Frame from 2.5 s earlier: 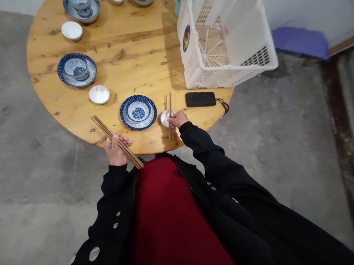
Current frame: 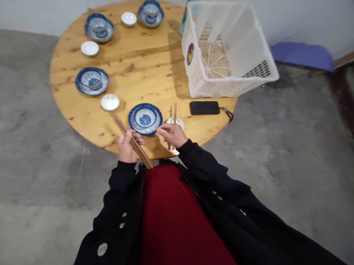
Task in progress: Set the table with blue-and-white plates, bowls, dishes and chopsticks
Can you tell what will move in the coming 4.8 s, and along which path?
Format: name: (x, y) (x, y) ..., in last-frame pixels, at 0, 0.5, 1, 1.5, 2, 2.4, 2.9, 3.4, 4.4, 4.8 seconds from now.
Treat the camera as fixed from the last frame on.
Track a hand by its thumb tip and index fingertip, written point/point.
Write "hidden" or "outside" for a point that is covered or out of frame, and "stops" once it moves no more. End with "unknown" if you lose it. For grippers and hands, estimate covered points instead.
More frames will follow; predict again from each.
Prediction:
bunch of wooden chopsticks: (132, 141) (125, 149) (116, 151) (115, 152) (89, 144) (19, 161) (18, 171) (12, 169) (17, 101) (12, 82)
pair of wooden chopsticks: hidden hidden hidden hidden (110, 143) (115, 122) (114, 121) (114, 113) (116, 104) (118, 108)
left hand: (132, 129)/(135, 133) (122, 140)/(129, 139) (113, 145)/(122, 141) (114, 145)/(120, 143) (90, 140)/(98, 140) (21, 153)/(34, 153) (17, 163)/(28, 163) (10, 161)/(20, 161) (20, 96)/(27, 101) (16, 77)/(22, 83)
right hand: (159, 130)/(159, 133) (130, 159)/(137, 159) (126, 162)/(131, 163) (130, 162)/(134, 163) (107, 160)/(112, 163) (98, 132)/(100, 131) (102, 130)/(105, 129) (103, 119)/(103, 121) (103, 108)/(102, 108) (106, 109)/(105, 112)

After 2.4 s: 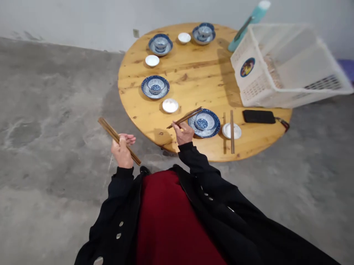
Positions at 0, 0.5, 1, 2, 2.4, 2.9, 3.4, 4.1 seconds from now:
bunch of wooden chopsticks: (119, 141) (107, 152) (96, 151) (99, 94) (98, 78) (96, 75) (95, 74) (96, 59)
pair of wooden chopsticks: (185, 118) (176, 118) (178, 111) (174, 106) (174, 110) (174, 112) (170, 107) (168, 110)
left hand: (124, 134)/(127, 137) (109, 145)/(112, 147) (97, 143)/(100, 145) (103, 90)/(104, 95) (102, 75)/(103, 80) (100, 72)/(101, 77) (101, 70)/(101, 75) (96, 49)/(103, 59)
right hand: (173, 125)/(171, 125) (168, 124)/(168, 125) (168, 115)/(169, 117) (163, 106)/(164, 106) (164, 108)/(164, 109) (167, 105)/(167, 108) (162, 96)/(164, 101) (95, 62)/(98, 69)

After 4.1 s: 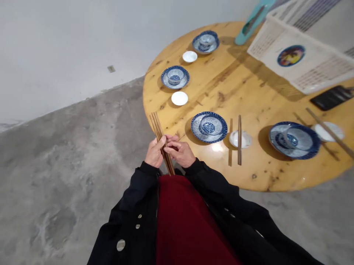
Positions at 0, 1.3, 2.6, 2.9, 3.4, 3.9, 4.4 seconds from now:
bunch of wooden chopsticks: (163, 144) (113, 122) (127, 70) (129, 67) (130, 63) (126, 61) (125, 60)
pair of wooden chopsticks: hidden (169, 110) (178, 96) (179, 97) stops
left hand: (167, 136)/(170, 138) (111, 112)/(117, 113) (131, 64)/(135, 70) (134, 61)/(138, 67) (134, 58)/(138, 64) (130, 55)/(135, 62) (129, 54)/(134, 61)
right hand: (164, 149)/(166, 151) (165, 111)/(167, 117) (174, 97)/(173, 96) (175, 98)/(174, 97) (178, 95)/(176, 99) unknown

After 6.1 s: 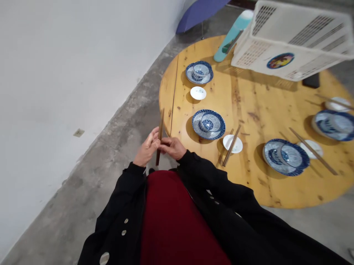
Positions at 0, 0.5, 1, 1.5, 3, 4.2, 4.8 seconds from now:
bunch of wooden chopsticks: (160, 137) (196, 97) (185, 97) (190, 91) (195, 87) stops
left hand: (159, 140)/(159, 130) (137, 128)/(144, 130) (150, 96)/(153, 105) (169, 89)/(170, 98) (181, 89)/(177, 91) stops
right hand: (156, 146)/(159, 149) (185, 102)/(184, 104) (181, 96)/(180, 102) (183, 84)/(181, 93) (186, 81)/(184, 87) (187, 82)/(184, 89) (188, 85)/(183, 90)

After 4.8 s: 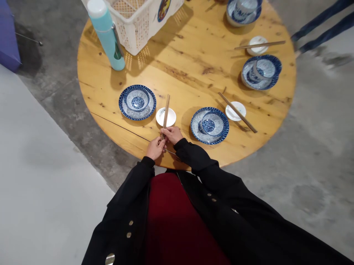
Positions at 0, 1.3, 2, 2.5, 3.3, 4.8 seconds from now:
bunch of wooden chopsticks: (165, 121) (164, 122) (164, 122) (164, 122) (157, 116) (348, 60)
left hand: (166, 140)/(164, 144) (128, 158)/(129, 158) (166, 181)/(167, 183) (170, 169)/(165, 167) (164, 132)/(161, 133) outside
right hand: (161, 129)/(162, 135) (201, 186)/(202, 187) (247, 194)/(243, 193) unknown

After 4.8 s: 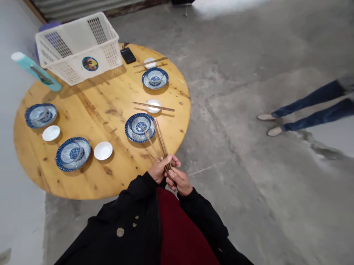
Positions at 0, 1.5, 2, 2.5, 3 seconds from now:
bunch of wooden chopsticks: (162, 151) (197, 84) (195, 70) (178, 58) (164, 60)
left hand: (172, 154)/(175, 160) (210, 65)/(212, 79) (192, 59)/(198, 70) (176, 45)/(180, 55) (161, 48)/(164, 56)
right hand: (169, 170)/(166, 176) (213, 95)/(211, 103) (213, 78)/(210, 87) (170, 55)/(166, 54) (165, 59)/(166, 64)

